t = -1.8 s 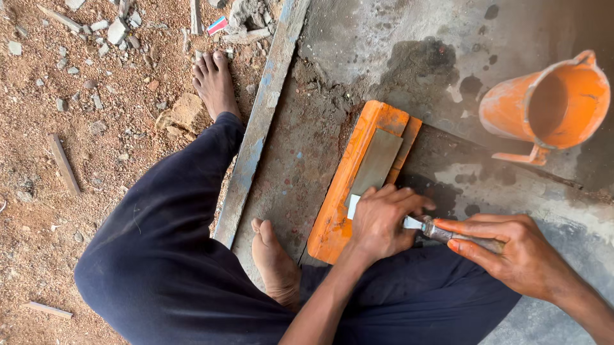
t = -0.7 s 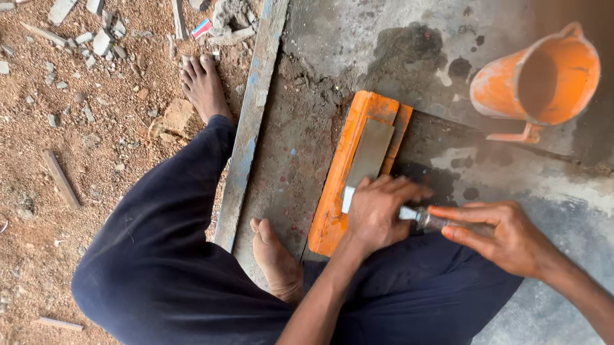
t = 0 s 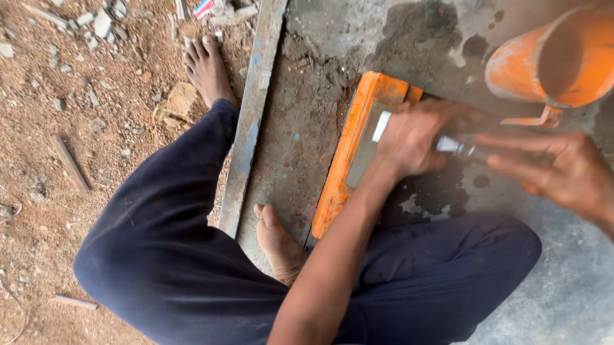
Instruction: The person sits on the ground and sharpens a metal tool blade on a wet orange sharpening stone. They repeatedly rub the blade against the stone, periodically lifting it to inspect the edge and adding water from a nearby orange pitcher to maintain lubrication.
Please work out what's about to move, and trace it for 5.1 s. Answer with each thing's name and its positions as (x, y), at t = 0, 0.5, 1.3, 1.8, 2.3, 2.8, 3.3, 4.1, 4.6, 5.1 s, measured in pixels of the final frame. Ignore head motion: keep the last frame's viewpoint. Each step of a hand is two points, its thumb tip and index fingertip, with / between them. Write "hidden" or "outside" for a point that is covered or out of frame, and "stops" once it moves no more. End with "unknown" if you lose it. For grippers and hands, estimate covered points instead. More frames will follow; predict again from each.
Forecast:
wide chisel with wooden handle: (458, 147) (463, 166) (449, 176) (451, 165) (459, 143) (464, 134) (454, 135) hidden hidden hidden
left hand: (442, 154)/(464, 116) (452, 180)/(466, 146) (429, 187)/(451, 151) (429, 174)/(448, 133) (444, 150)/(466, 111) (446, 138)/(473, 102) (442, 147)/(472, 103) (468, 163)/(477, 85) (461, 138)/(457, 76) (449, 134)/(437, 66)
right hand: (497, 169)/(487, 149) (496, 190)/(485, 168) (482, 198)/(468, 176) (482, 185)/(474, 168) (492, 163)/(482, 143) (496, 153)/(483, 132) (489, 156)/(473, 138) (433, 186)/(440, 164) (414, 161)/(404, 152) (404, 162)/(391, 152)

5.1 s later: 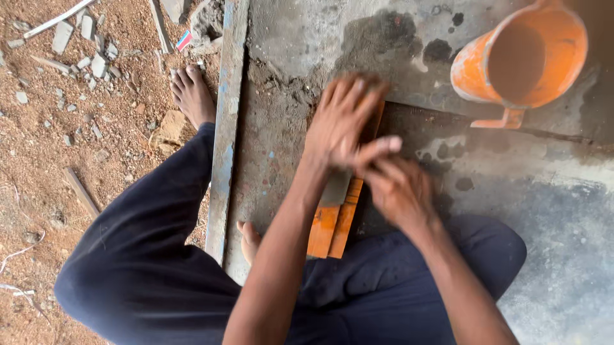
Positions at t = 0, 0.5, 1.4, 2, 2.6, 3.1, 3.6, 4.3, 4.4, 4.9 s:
wide chisel with wooden handle: hidden hidden (401, 206) (393, 202) (387, 189) (519, 98) (585, 71) (422, 201) (401, 206) (376, 204)
left hand: (401, 150)/(385, 82) (394, 161)/(379, 98) (402, 243)/(395, 185) (401, 228)/(387, 165) (400, 210)/(387, 148) (326, 63)/(307, 34) (313, 101)/(292, 80) (387, 152)/(391, 109) (385, 154)/(398, 125) (352, 159)/(393, 132)
right hand: (373, 177)/(357, 169) (383, 187)/(351, 178) (384, 229)/(377, 220) (389, 215)/(382, 205) (388, 202)/(379, 194) (513, 118)/(511, 103) (541, 67)/(545, 54) (422, 197)/(415, 194) (406, 205)/(401, 198) (382, 206)/(379, 197)

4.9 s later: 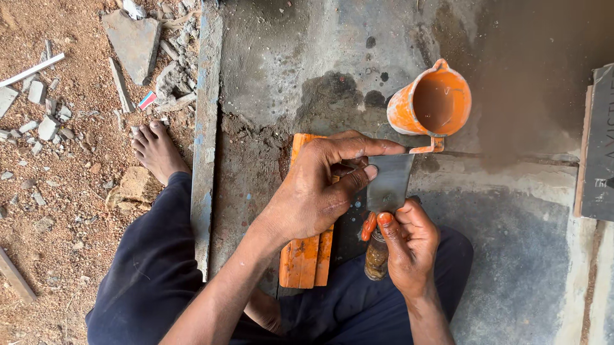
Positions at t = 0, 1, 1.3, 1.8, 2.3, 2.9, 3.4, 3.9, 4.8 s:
wide chisel with wooden handle: (384, 211) (387, 212) (387, 212) (381, 214) (385, 214) (398, 208) (428, 184) (435, 180) (400, 194)
left hand: (370, 176)/(398, 153) (379, 174)/(385, 155) (379, 174)/(385, 152) (383, 176)/(405, 153) (396, 191)/(395, 127) (388, 233)/(370, 101) (377, 240)/(373, 109) (357, 237)/(374, 110) (379, 233)/(370, 102)
right hand: (381, 216)/(375, 211) (386, 218)/(380, 206) (385, 219)/(379, 206) (382, 219)/(375, 209) (385, 217)/(379, 209) (395, 213)/(402, 197) (418, 192)/(422, 180) (423, 186)/(433, 175) (395, 199)/(403, 184)

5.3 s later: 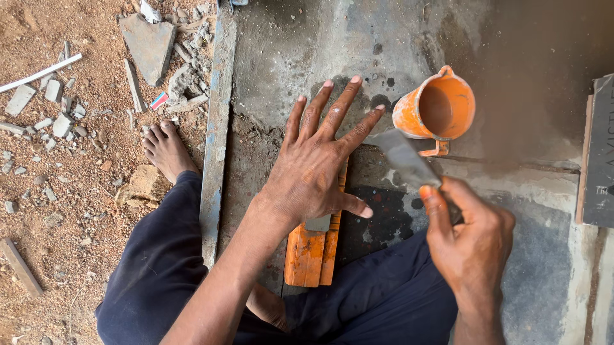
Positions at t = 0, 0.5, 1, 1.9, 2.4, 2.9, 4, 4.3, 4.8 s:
wide chisel with wooden handle: (436, 184) (440, 176) (410, 187) (427, 169) (405, 181) (417, 166) (393, 182) (390, 174) (392, 178)
left hand: (362, 226)/(386, 109) (368, 215)/(383, 98) (341, 142)/(368, 81) (357, 153)/(359, 85) (290, 111)/(342, 81) (327, 127)/(345, 82) (301, 120)/(333, 76) (323, 135)/(340, 84) (259, 115)/(336, 85)
right hand: (426, 188)/(433, 176) (432, 180)/(439, 169) (403, 195)/(409, 181) (416, 175)/(428, 161) (399, 187)/(407, 172) (408, 176)/(419, 160) (387, 190)/(394, 173) (386, 179)/(394, 164) (387, 184)/(398, 173)

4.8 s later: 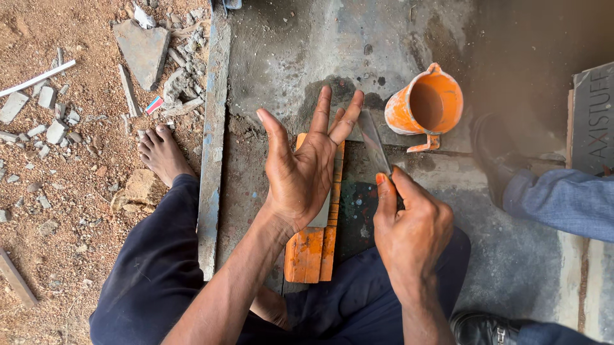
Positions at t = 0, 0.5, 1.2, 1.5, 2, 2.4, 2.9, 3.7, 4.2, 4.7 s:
wide chisel with wooden handle: (388, 173) (392, 170) (394, 193) (386, 208) (380, 212) (394, 213) (498, 187) (429, 201) (358, 238) (350, 247)
left hand: (256, 115)/(330, 86) (312, 135)/(328, 81) (365, 154)/(346, 114) (373, 173)/(377, 157) (367, 181)/(386, 154) (371, 173)/(377, 134) (460, 112)/(455, 114) (416, 145)/(428, 144) (348, 198)/(345, 171) (353, 187)/(342, 188)
right hand: (383, 180)/(393, 169) (384, 178)/(393, 167) (390, 187)/(386, 184) (387, 207)/(379, 203) (381, 211)/(372, 212) (401, 212)/(394, 211) (513, 185)/(499, 180) (430, 197)/(424, 199) (354, 236)/(344, 235) (347, 248)/(336, 244)

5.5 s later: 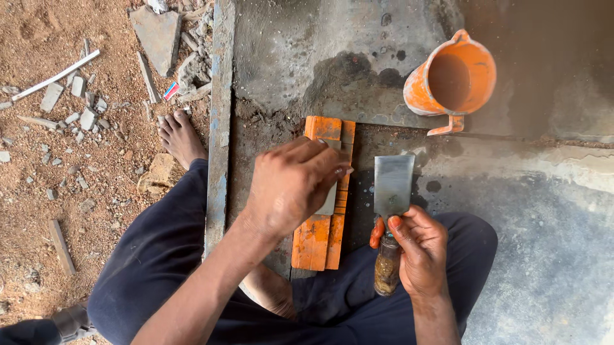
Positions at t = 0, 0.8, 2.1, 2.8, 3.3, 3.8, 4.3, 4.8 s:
wide chisel with wooden handle: (390, 220) (395, 218) (370, 230) (385, 203) (380, 211) (377, 205) (384, 197) (380, 190)
left hand: (343, 170)/(343, 158) (341, 169)/(322, 178) (361, 180)/(386, 162) (380, 204)/(382, 143) (369, 210)/(377, 162) (370, 201)/(371, 156) (373, 203)/(373, 164) (367, 199)/(367, 162)
right hand: (394, 219)/(383, 210) (397, 216)/(386, 208) (374, 230)/(365, 223) (379, 200)/(375, 191) (423, 221)/(406, 199) (418, 210)/(406, 190) (423, 209)/(411, 188) (420, 205)/(408, 185)

